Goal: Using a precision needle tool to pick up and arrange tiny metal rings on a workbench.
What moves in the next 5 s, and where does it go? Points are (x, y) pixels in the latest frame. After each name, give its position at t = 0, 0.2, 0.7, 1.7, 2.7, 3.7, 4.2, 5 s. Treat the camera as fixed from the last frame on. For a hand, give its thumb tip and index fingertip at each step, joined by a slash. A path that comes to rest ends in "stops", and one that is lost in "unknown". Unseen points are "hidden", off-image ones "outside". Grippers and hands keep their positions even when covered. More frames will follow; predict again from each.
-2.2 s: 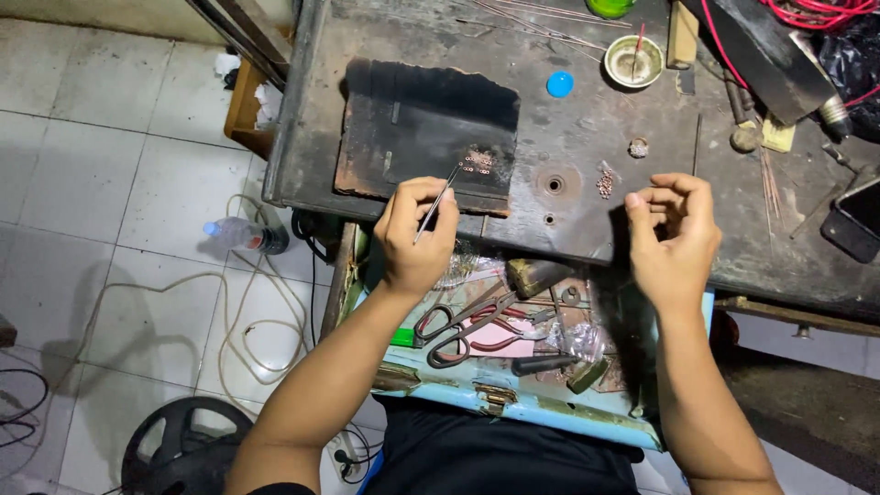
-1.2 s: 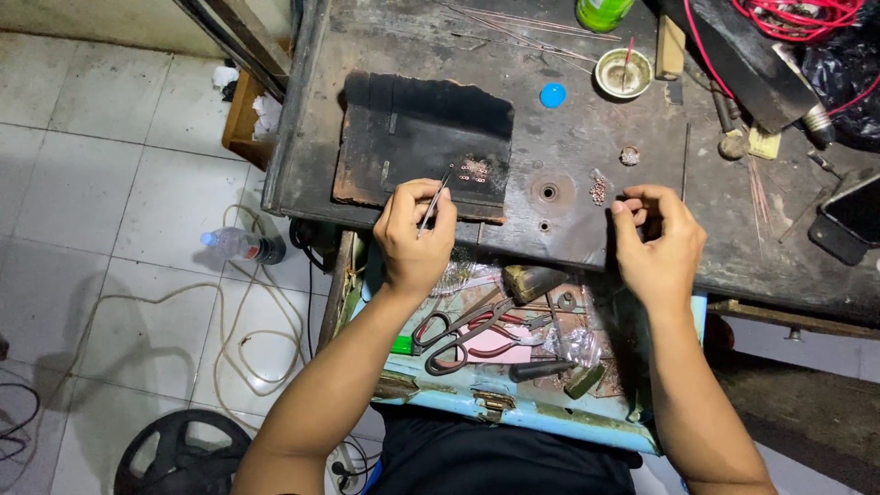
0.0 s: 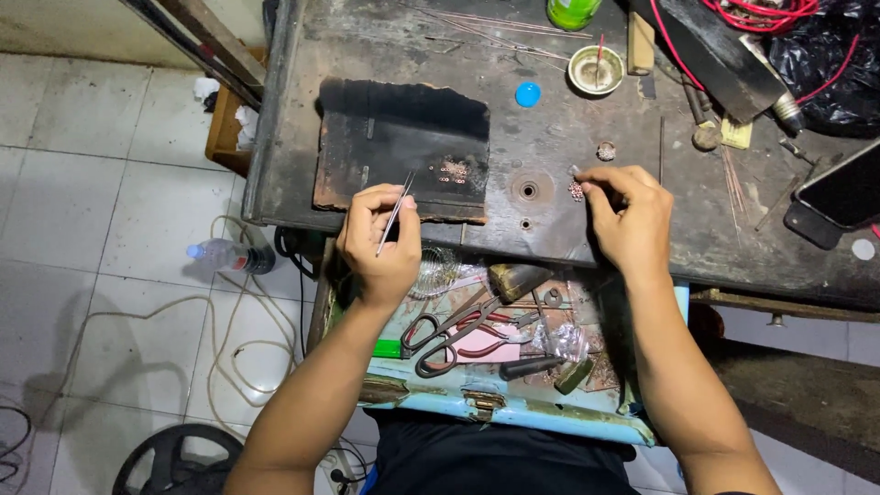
metal tweezers: (395, 213) (394, 215) (400, 215) (464, 265) (403, 246) (451, 271) (457, 273) (398, 226)
tiny copper ring: hidden hidden (582, 182) (527, 259) (567, 222) (523, 272) (525, 272) hidden
left hand: (404, 196)/(396, 204) (403, 197)/(396, 205) (409, 198)/(402, 206) (481, 266)/(473, 262) (430, 233)/(416, 239) (468, 270)/(460, 267) (476, 273)/(467, 270) (421, 212)/(415, 217)
right hand: (587, 184)/(581, 175) (588, 185)/(584, 179) (591, 184)/(590, 180) (531, 261)/(544, 258) (578, 215)/(569, 219) (524, 275)/(557, 268) (526, 275)/(561, 269) (562, 239)/(596, 228)

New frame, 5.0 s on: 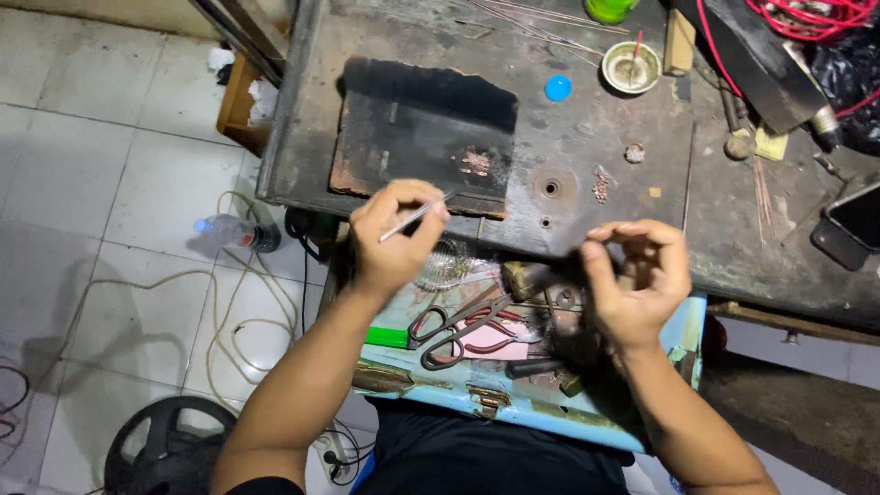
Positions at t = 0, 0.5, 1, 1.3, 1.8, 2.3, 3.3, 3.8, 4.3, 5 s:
metal tweezers: (417, 216) (408, 181) (411, 180) (407, 180) (409, 181) (409, 182) (396, 300) (340, 333) (362, 296) (416, 284)
clear ribbed glass dish: (443, 263) (443, 263) (443, 263) (443, 263) (443, 263) (443, 263) (428, 261) (374, 294) (375, 307) hidden
left hand: (441, 203)/(434, 208) (419, 176)/(418, 175) (421, 177)/(419, 174) (416, 175)/(416, 174) (418, 176)/(419, 175) (417, 176)/(418, 176) (416, 304)/(420, 286) (357, 338)/(357, 331) (378, 295)/(384, 287) (434, 291)/(436, 287)
right hand: (585, 241)/(621, 233) (613, 216)/(634, 211) (606, 216)/(623, 209) (602, 217)/(620, 208) (601, 219)/(618, 208) (596, 218)/(613, 209) (592, 215)/(609, 210) (597, 214)/(615, 210) (469, 303)/(461, 279) (494, 322)/(490, 305)

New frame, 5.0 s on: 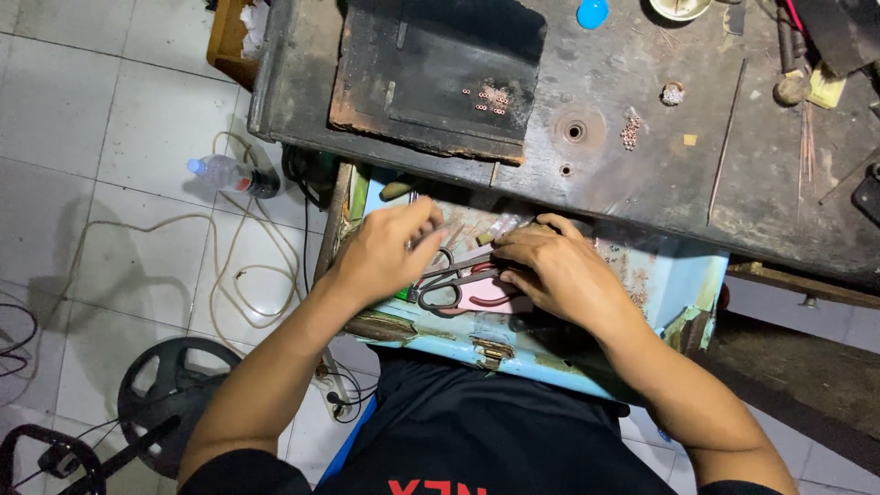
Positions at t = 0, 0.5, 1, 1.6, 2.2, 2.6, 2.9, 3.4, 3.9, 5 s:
metal tweezers: (424, 234) (419, 216) (422, 205) (435, 207) (506, 178) (497, 183) (491, 190) (502, 206) (504, 207) (422, 112)
tiny copper ring: hidden hidden hidden (510, 221) (580, 202) (570, 201) (565, 203) (574, 212) (574, 212) (463, 83)
left hand: (443, 241)/(445, 237) (437, 210)/(437, 206) (440, 200)/(441, 195) (455, 207)/(454, 212) (536, 182)/(531, 188) (525, 187)/(524, 190) (520, 191)/(517, 195) (522, 205)/(514, 205) (523, 208)/(515, 208) (437, 106)/(439, 105)
right hand: (505, 276)/(501, 259) (495, 264)/(497, 253) (499, 265)/(499, 253) (519, 239)/(520, 225) (590, 208)/(601, 206) (584, 202)/(592, 200) (577, 203)/(585, 204) (588, 212)/(591, 214) (586, 210)/(592, 212) (677, 150)/(669, 148)

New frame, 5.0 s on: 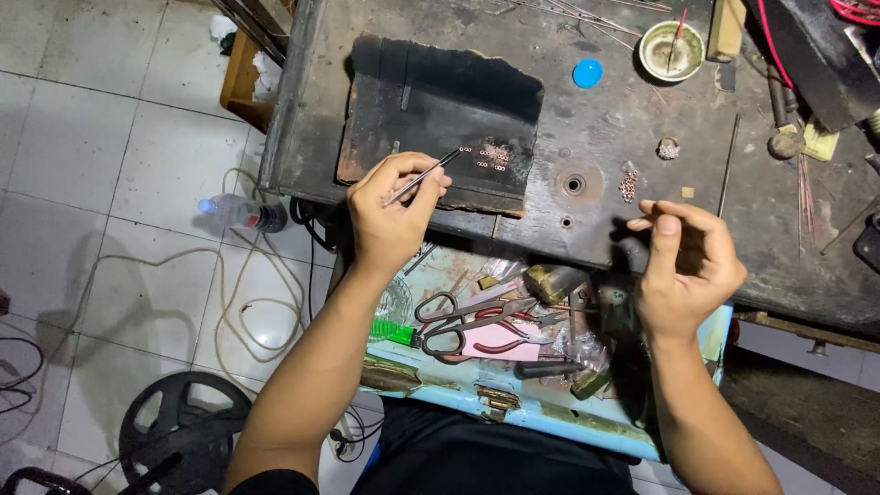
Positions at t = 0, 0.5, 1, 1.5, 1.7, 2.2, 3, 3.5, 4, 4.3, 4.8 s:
metal tweezers: (421, 177) (423, 177) (423, 178) (422, 178) (421, 178) (420, 179) (445, 221) (468, 260) (504, 298) (508, 312) (505, 317)
tiny copper ring: hidden hidden hidden hidden hidden hidden (629, 202) (645, 201) (577, 275) (582, 286) (580, 294)
left hand: (435, 171)/(437, 171) (437, 172)/(437, 171) (434, 171)/(435, 174) (434, 171)/(436, 173) (433, 171)/(435, 172) (434, 172)/(436, 172) (467, 204)/(456, 210) (503, 241)/(513, 243) (536, 302)/(520, 293) (543, 313)/(532, 308) (537, 316)/(532, 319)
right hand: (668, 215)/(661, 211) (663, 214)/(656, 210) (664, 215)/(657, 210) (665, 215)/(656, 211) (664, 215)/(656, 210) (673, 211)/(664, 207) (632, 207)/(642, 206) (648, 204)/(652, 206) (587, 274)/(588, 274) (584, 284)/(589, 279) (586, 291)/(605, 281)

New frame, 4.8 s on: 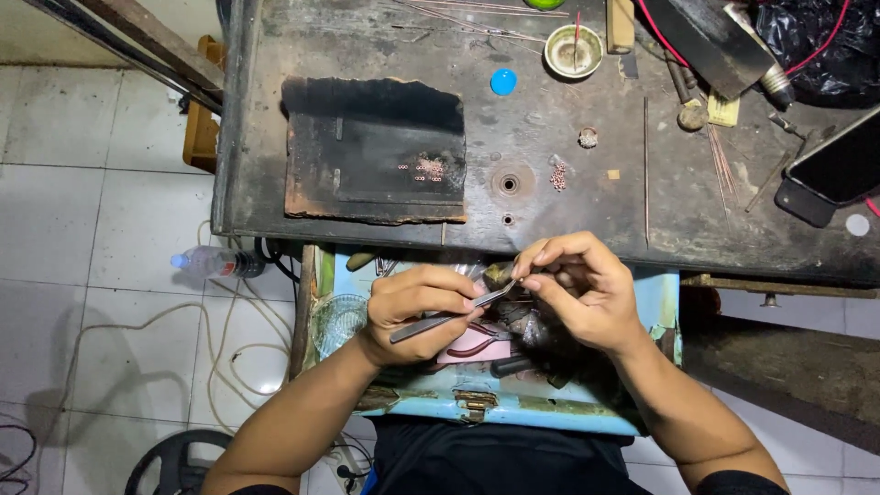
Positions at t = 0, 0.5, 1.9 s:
metal tweezers: (450, 313) (453, 315) (380, 219)
left hand: (480, 308)/(473, 311) (483, 311)/(474, 314) (392, 200)/(386, 203)
right hand: (526, 277)/(540, 266) (521, 279)/(533, 265) (590, 199)/(601, 186)

